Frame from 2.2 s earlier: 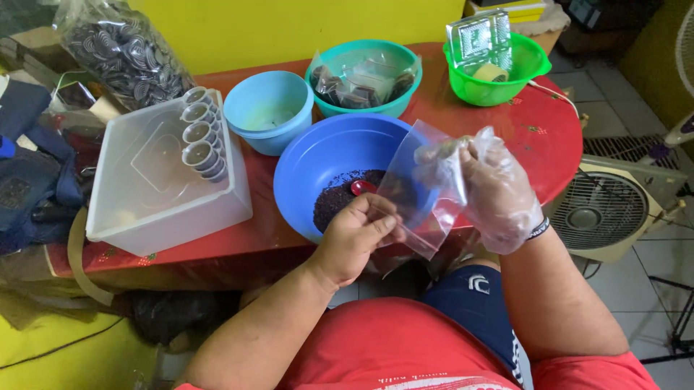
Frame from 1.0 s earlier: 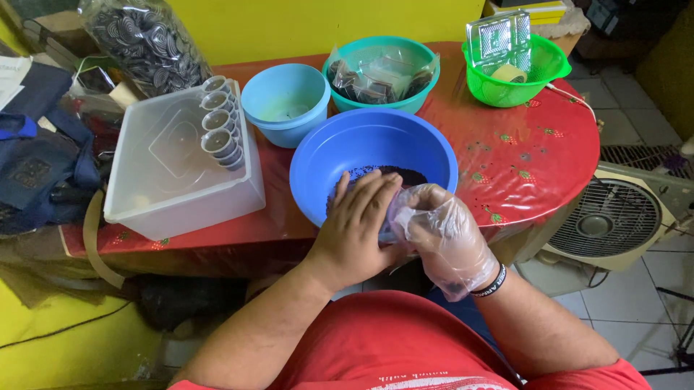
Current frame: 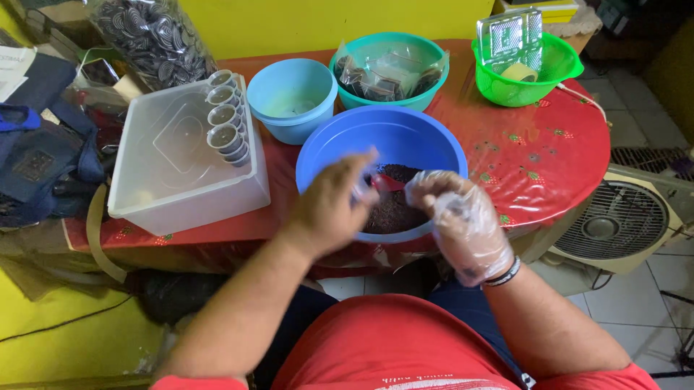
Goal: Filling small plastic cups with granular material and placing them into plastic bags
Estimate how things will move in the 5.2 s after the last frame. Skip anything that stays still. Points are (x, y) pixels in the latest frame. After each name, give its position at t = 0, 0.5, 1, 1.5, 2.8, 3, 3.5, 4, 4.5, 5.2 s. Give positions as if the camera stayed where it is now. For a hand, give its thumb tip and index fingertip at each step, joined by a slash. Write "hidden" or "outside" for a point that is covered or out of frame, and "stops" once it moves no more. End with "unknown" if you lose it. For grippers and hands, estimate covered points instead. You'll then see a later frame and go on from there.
small clear plastic bag: (363, 186) (302, 51) (300, 81) (298, 106) stops
small clear plastic bag: hidden hidden (393, 59) (382, 70) (380, 151) (390, 167) (396, 158) (415, 150) (420, 149) (426, 178)
left hand: (369, 193)/(375, 156) (307, 56)/(294, 21) (333, 66)/(325, 38) (277, 214)/(269, 199) (360, 155)/(334, 115) (364, 155)/(366, 151) (403, 179)/(393, 162) (422, 179)/(421, 176) (415, 178)/(420, 174) (428, 230)/(425, 145)
right hand: (417, 193)/(418, 184) (467, 152)/(468, 148) (455, 80)/(426, 56) (393, 74)/(397, 74) (413, 159)/(387, 160) (441, 136)/(401, 143) (421, 169)/(417, 155) (424, 187)/(442, 197) (435, 171)/(438, 172) (430, 182)/(419, 179)

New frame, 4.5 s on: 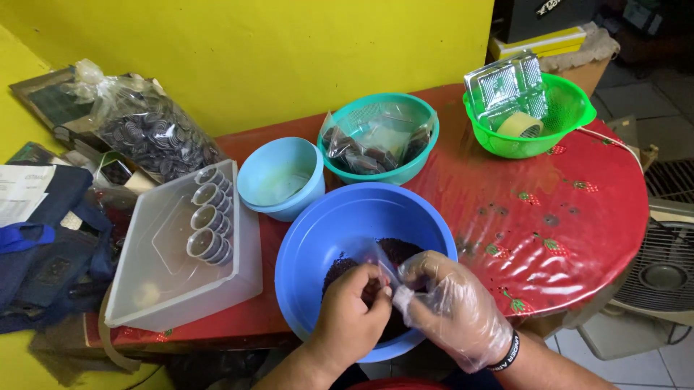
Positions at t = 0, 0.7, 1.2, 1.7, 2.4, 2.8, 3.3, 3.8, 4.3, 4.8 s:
small clear plastic bag: (380, 265) (388, 301) (353, 315) (334, 323) (339, 288) (344, 298) (329, 313) (324, 265) (318, 262) (318, 260)
red plastic spoon: (377, 267) (377, 267) (377, 267) (377, 267) (377, 267) (377, 267) (377, 261) (377, 255) (380, 243) (375, 225)
left hand: (384, 290)/(389, 285) (407, 348)/(382, 266) (361, 317)/(360, 257) (336, 335)/(360, 266) (318, 291)/(313, 298) (308, 373)/(279, 279) (354, 341)/(354, 264) (336, 289)/(331, 250) (339, 285)/(325, 246) (336, 279)/(326, 244)
right hand: (398, 291)/(405, 288) (396, 300)/(388, 291) (384, 316)/(377, 275) (349, 349)/(349, 323) (381, 276)/(381, 275) (356, 301)/(372, 300) (345, 320)/(348, 321) (358, 274)/(373, 272) (370, 259)/(388, 252) (355, 263)/(367, 257)

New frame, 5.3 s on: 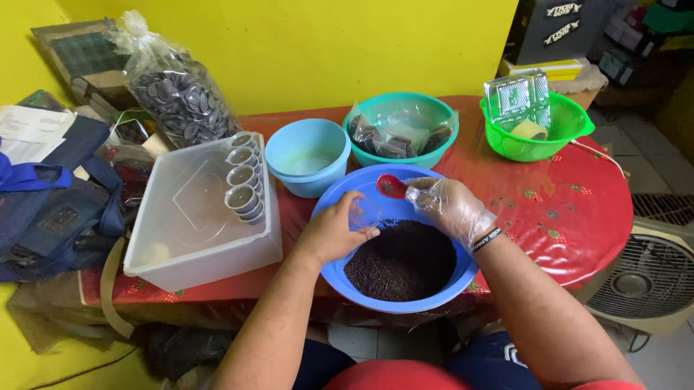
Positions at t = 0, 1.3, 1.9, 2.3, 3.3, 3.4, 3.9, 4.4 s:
small clear plastic bag: (358, 217) (364, 227) stops
red plastic spoon: (395, 187) (381, 205) (398, 253) (386, 201) (386, 198) (393, 193) (394, 235) (393, 191)
left hand: (377, 233)/(362, 198) (371, 246)/(362, 205) (375, 248)/(366, 202) (368, 247)/(363, 204) (370, 248)/(365, 204) (368, 246)/(365, 202) (365, 240)/(366, 201) (370, 249)/(364, 201)
right hand: (409, 201)/(406, 186) (404, 217)/(395, 199) (409, 219)/(406, 210) (407, 210)/(400, 194) (406, 204)/(400, 193) (406, 201)/(406, 191) (399, 229)/(403, 223) (411, 203)/(409, 192)

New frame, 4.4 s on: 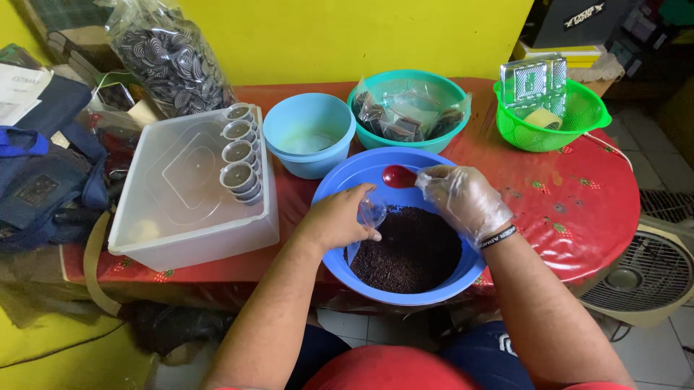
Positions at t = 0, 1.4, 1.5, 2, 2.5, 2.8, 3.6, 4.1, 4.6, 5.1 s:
red plastic spoon: (402, 178) (404, 237) (404, 228) (411, 227) (412, 201) (419, 241) (407, 221) (414, 213) (413, 209) (412, 227)
right hand: (422, 191)/(419, 179) (409, 225)/(408, 225) (414, 215)/(411, 216) (410, 205)/(413, 210) (416, 193)/(417, 187) (411, 231)/(413, 227) (420, 214)/(416, 210) (431, 183)/(426, 193) (446, 195)/(443, 196) (418, 196)/(422, 212)

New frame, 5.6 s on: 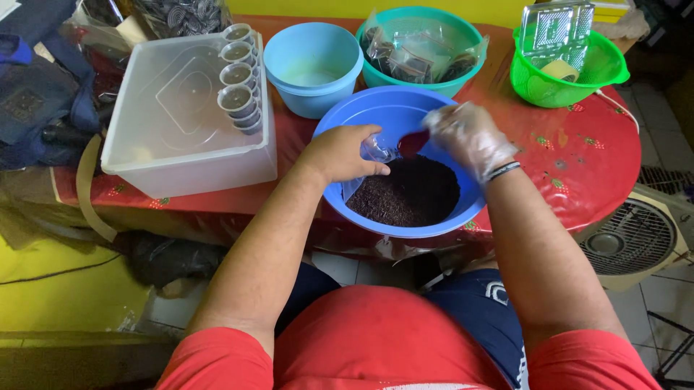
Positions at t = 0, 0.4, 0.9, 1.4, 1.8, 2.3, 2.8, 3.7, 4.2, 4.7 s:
red plastic spoon: (414, 143) (409, 180) (417, 132) (408, 154) (409, 160) (405, 186) (413, 125) (410, 125) (407, 190) (412, 134)
left hand: (388, 171)/(379, 129) (387, 171)/(378, 128) (384, 178)/(380, 129) (378, 182)/(375, 134) (378, 184)/(376, 132) (372, 187)/(377, 134) (377, 181)/(376, 133) stops
right hand: (424, 130)/(422, 127) (414, 158)/(415, 166) (438, 112)/(428, 121) (419, 134)/(417, 136) (415, 130)/(430, 156) (408, 171)/(407, 172) (432, 119)/(432, 120) (435, 116)/(428, 118) (409, 167)/(408, 171) (432, 120)/(425, 126)

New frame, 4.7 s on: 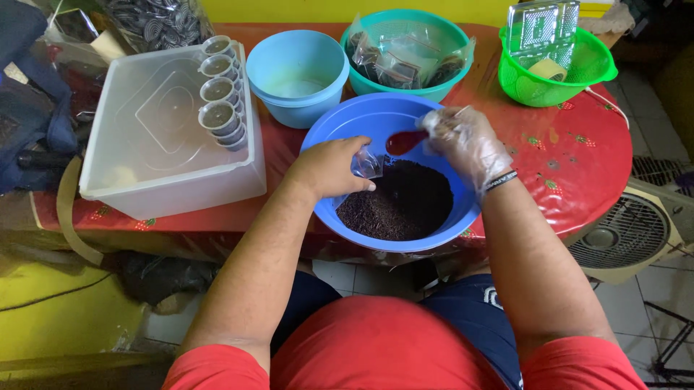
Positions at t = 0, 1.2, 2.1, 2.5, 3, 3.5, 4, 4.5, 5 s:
small clear plastic bag: (367, 166) (365, 158) (360, 150) (360, 137) (353, 149) (366, 164) stops
red plastic spoon: (406, 142) hidden (410, 159) (409, 170) (401, 187) (414, 134) (419, 136) (423, 137) hidden
left hand: (371, 188)/(368, 141) (369, 182)/(369, 137) (369, 161)/(368, 121) (376, 154)/(362, 105) (371, 172)/(353, 110) (375, 199)/(371, 130) stops
right hand: (425, 127)/(418, 133) (398, 185)/(397, 183) (424, 161)/(423, 158) (420, 171)/(418, 169) (410, 169)/(407, 172) (436, 138)/(431, 136) (409, 191)/(405, 188) (451, 144)/(446, 139) (407, 183)/(407, 192)

